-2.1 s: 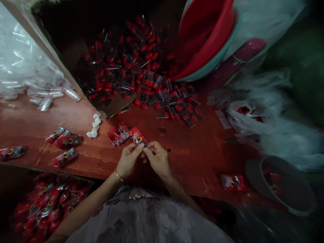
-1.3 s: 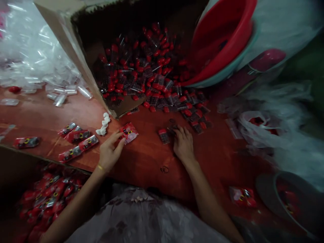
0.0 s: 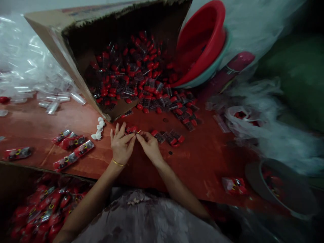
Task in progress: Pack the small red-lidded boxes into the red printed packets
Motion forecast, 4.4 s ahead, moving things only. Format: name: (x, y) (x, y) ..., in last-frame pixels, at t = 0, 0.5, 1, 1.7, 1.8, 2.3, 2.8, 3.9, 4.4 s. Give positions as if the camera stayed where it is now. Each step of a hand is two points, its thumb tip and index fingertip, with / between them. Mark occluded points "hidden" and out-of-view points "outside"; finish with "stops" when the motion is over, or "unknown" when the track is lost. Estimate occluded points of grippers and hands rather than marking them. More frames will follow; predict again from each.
red printed packet: (133, 131) (138, 133) (134, 137) (139, 136) (138, 139) (142, 143) (144, 142) (140, 137) (139, 141)
small red-lidded clear box: (158, 136) (158, 136) (158, 136) (157, 143) (157, 148) (152, 155) (151, 151) (147, 144) hidden
left hand: (134, 136)/(135, 134) (135, 136)/(133, 131) (138, 140)/(137, 142) (139, 136)/(136, 141) (140, 135)/(137, 141) (144, 138)/(143, 143) (149, 147)/(148, 143) (146, 136)/(145, 138) (143, 145)/(144, 152)
right hand: (138, 134)/(138, 133) (142, 135)/(140, 139) (144, 142)/(141, 145) (161, 145)/(158, 143) (162, 149)/(158, 148) (157, 156)/(153, 156) (158, 152)/(153, 152) (151, 148)/(148, 147) (145, 149)/(146, 152)

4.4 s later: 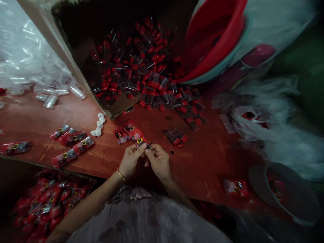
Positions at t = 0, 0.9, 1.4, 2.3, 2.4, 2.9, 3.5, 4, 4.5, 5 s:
red printed packet: (140, 140) (84, 158) stops
small red-lidded clear box: (173, 138) (159, 143) (170, 152) (163, 153) (161, 151) (161, 143) (165, 144) (171, 146) stops
red printed packet: hidden hidden hidden hidden hidden hidden (142, 129) (141, 139) (143, 140) (144, 139)
left hand: (145, 144)/(145, 152) (144, 151)/(144, 145) (161, 151)/(162, 150) (160, 152)/(159, 149) (159, 151)/(158, 148) (135, 131)/(132, 124) (141, 132)/(143, 127) (145, 143)/(143, 141) (144, 140)/(143, 140) (146, 136)/(141, 141)
right hand: (146, 149)/(147, 152) (158, 146)/(161, 136) (167, 148)/(165, 149) (167, 140)/(161, 141) (163, 143)/(161, 143) (164, 142)/(165, 139) (151, 137)/(148, 133) (148, 141)/(148, 151) (151, 142)/(149, 138) (168, 151)/(171, 144)

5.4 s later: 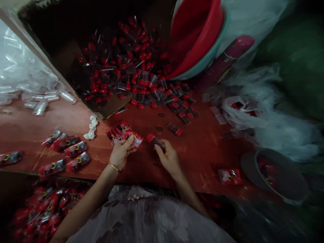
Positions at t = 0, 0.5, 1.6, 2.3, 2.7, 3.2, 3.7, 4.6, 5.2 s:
small red-lidded clear box: (155, 142) (150, 151) (147, 145) hidden hidden hidden hidden hidden hidden
small red-lidded clear box: (175, 130) (175, 130) (175, 130) (175, 130) (168, 131) (163, 131) (171, 132) (171, 132) (169, 139)
red printed packet: (133, 138) (139, 142) (139, 138) (115, 152) (81, 151) stops
red printed packet: hidden hidden hidden hidden hidden hidden (135, 125) (142, 132) (148, 134)
left hand: (135, 136)/(133, 141) (143, 140)/(141, 141) (147, 141)/(148, 141) (123, 154)/(128, 154) (111, 143)/(115, 140) (134, 127)/(132, 121) (137, 130)/(136, 122) (149, 133)/(147, 130) (149, 133)/(146, 135)
right hand: (156, 146)/(156, 143) (155, 154)/(154, 154) (146, 148)/(144, 148) (124, 157)/(129, 150) (168, 132)/(168, 125) (162, 134)/(164, 127) (141, 134)/(141, 129) (153, 132)/(150, 142) (168, 144)/(174, 138)

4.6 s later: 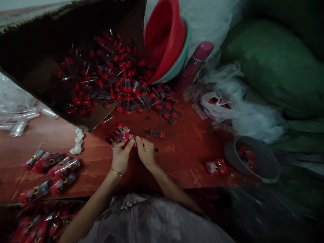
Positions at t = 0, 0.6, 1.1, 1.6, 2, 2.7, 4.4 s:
small red-lidded clear box: (157, 134) (156, 141) (155, 145) (150, 156) (149, 160) (145, 161) (149, 151)
red printed packet: (128, 139) (133, 140) (132, 142) (133, 145) stops
left hand: (134, 139)/(133, 136) (134, 139)/(132, 141) (133, 139)/(131, 142) (134, 141)/(134, 146) (133, 140)/(133, 150) (132, 141)/(132, 150) (128, 141)/(129, 150)
right hand: (138, 137)/(137, 148) (156, 146)/(161, 140) (159, 148)/(160, 145) (157, 157)/(158, 154) (155, 158)/(155, 156) (152, 156)/(151, 156) (152, 153)/(157, 145)

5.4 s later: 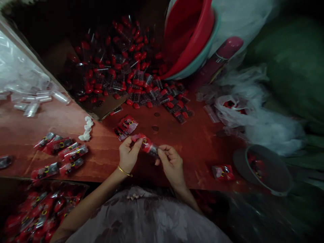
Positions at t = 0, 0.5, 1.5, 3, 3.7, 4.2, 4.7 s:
small red-lidded clear box: (151, 149) (151, 142) (151, 146) hidden hidden hidden hidden
red printed packet: (144, 142) (143, 134) (145, 130) (104, 146) (95, 152) stops
red printed packet: hidden hidden hidden hidden hidden (138, 127) (137, 136)
left hand: (142, 139)/(142, 137) (147, 139)/(148, 139) (149, 139)/(152, 140) (106, 145)/(115, 144) (132, 125)/(132, 121) (142, 133)/(143, 127) (141, 137)/(140, 136)
right hand: (159, 149)/(159, 149) (153, 146)/(153, 147) (156, 150)/(152, 155) (151, 130)/(153, 129) (156, 140)/(156, 132) (145, 134)/(143, 131) (143, 136)/(141, 145)

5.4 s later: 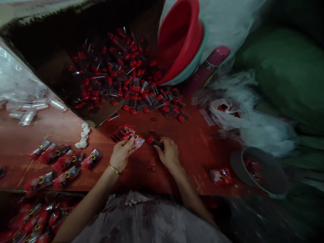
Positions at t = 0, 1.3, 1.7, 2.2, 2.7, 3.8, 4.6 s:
red printed packet: (135, 141) (138, 139) (139, 139) (139, 139) (137, 138) (95, 150) (95, 150)
small red-lidded clear box: (155, 142) (146, 148) (144, 145) hidden hidden hidden hidden
left hand: (135, 137)/(133, 140) (142, 145)/(142, 146) (144, 146)/(144, 145) (147, 148)/(149, 148) (143, 143)/(145, 144) (113, 153)/(120, 154) (129, 135)/(129, 130)
right hand: (157, 144)/(159, 143) (153, 147)/(153, 148) (147, 148)/(147, 151) (148, 148)/(147, 151) (145, 148)/(144, 149) (153, 130)/(154, 120) (144, 148)/(143, 143)

